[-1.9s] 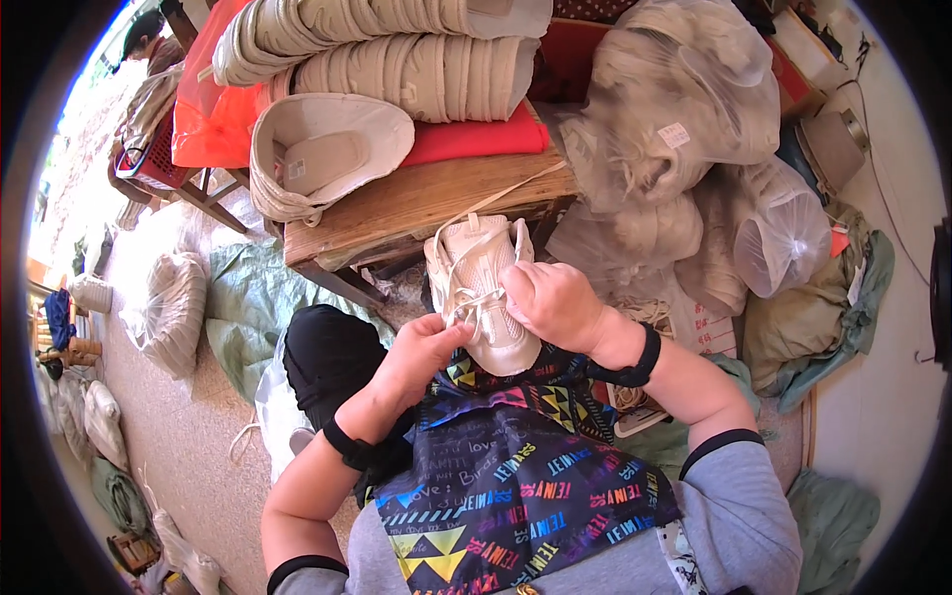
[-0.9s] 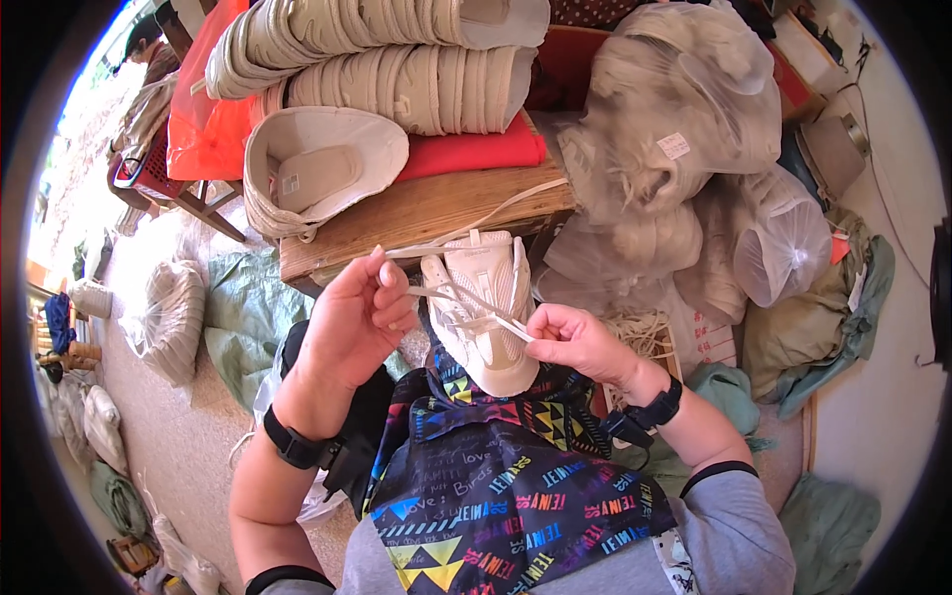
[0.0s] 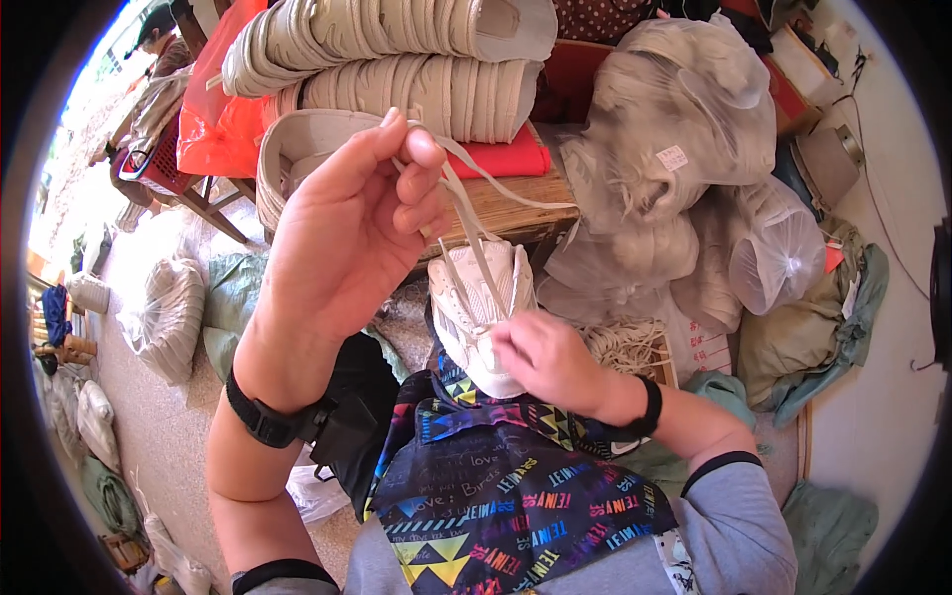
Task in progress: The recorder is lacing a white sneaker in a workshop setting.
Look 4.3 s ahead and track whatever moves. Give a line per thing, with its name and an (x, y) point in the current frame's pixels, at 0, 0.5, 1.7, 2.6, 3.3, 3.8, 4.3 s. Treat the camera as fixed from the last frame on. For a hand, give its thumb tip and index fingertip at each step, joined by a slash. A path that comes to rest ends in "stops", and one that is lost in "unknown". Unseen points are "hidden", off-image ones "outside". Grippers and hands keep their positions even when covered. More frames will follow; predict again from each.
white shoelace: (476, 260) (475, 305) (479, 317) (487, 324) (486, 327) (489, 328) (482, 319)
left hand: (387, 114)/(422, 151) (246, 247)/(255, 240) (323, 313)/(332, 313) (458, 324)/(463, 345) (453, 327)/(465, 303) (467, 315)/(453, 315) (457, 276)/(464, 285)
right hand: (501, 357)/(498, 339) (651, 171)/(621, 153) (628, 261)/(623, 253) (522, 306)/(531, 307) (524, 299)/(516, 293) (507, 312)/(516, 309) (509, 279)/(506, 295)

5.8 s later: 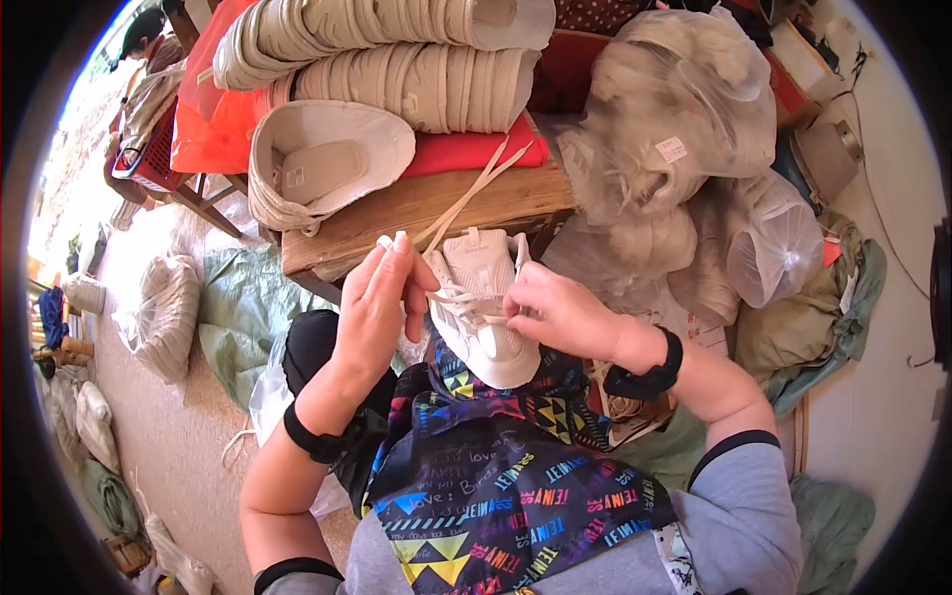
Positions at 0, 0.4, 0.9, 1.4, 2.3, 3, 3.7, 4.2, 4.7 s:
white shoelace: (467, 302) (470, 291) (468, 268) (475, 303) (475, 308) (484, 309) (481, 310) (476, 301) (526, 259)
left hand: (397, 238)/(423, 287) (388, 217)/(419, 281) (396, 157)/(481, 182) (232, 305)/(234, 303) (296, 295)/(312, 293) (450, 313)/(455, 336) (440, 314)/(448, 291) (470, 276)/(465, 278) (513, 306)/(514, 314)
right hand: (515, 322)/(515, 312) (520, 297)/(524, 285) (466, 317)/(460, 285) (592, 245)/(582, 241) (616, 253)/(612, 243) (526, 290)/(539, 289) (526, 296)/(518, 279) (489, 289)/(490, 290) (687, 64)/(599, 103)

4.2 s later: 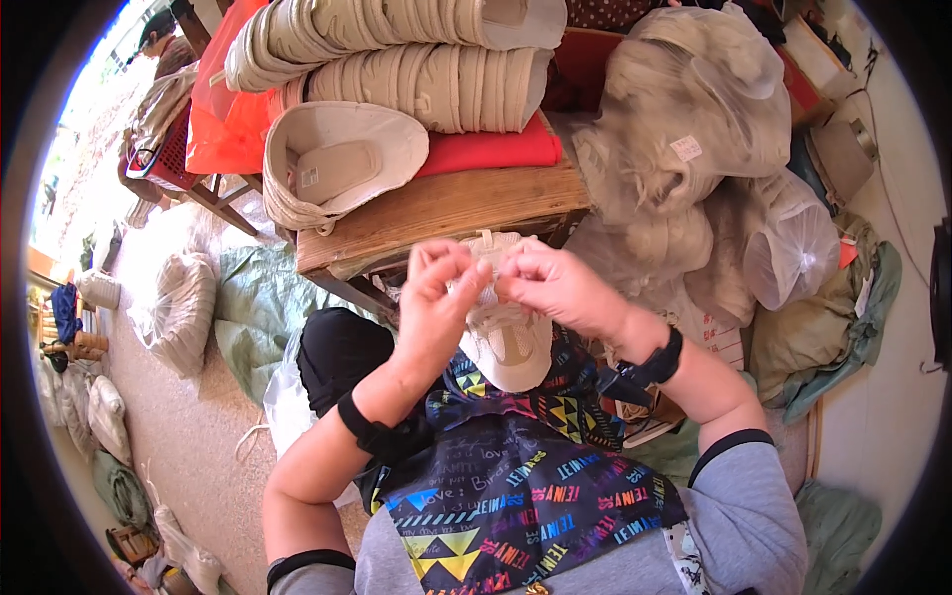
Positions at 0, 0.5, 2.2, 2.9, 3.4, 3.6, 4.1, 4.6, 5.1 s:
white shoelace: (492, 300) (532, 268) (486, 304) (493, 305) stops
left hand: (487, 275)/(482, 277) (528, 307)/(529, 315) (190, 313)/(196, 303) (425, 285)/(438, 288) (454, 316)/(451, 327) (453, 314)/(457, 328) (463, 301)/(471, 325) (466, 302)/(458, 294) (477, 303)/(466, 298)
right hand: (506, 289)/(506, 290) (698, 68)/(607, 109) (550, 306)/(542, 298) (536, 280)/(536, 283) (533, 289)/(526, 272) (536, 282)/(524, 266) (529, 298)/(533, 286) (517, 263)/(510, 259) (507, 281)/(507, 275)

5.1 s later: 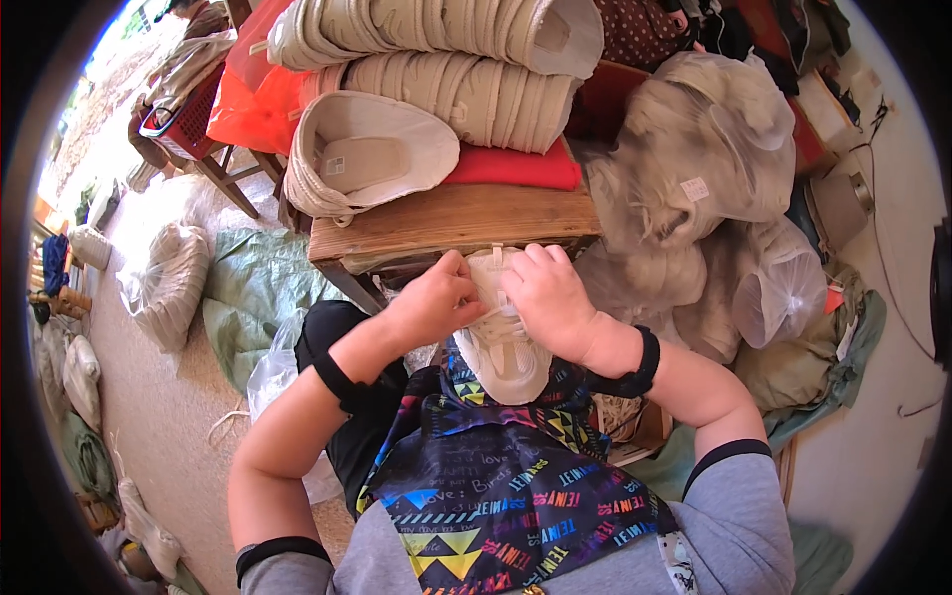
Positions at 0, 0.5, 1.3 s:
white shoelace: (498, 321) (473, 318) (495, 290)
left hand: (481, 314)/(470, 308) (412, 249)/(430, 265) (482, 300)/(477, 297)
right hand: (513, 294)/(514, 288) (503, 306)/(501, 292) (481, 232)/(487, 220)

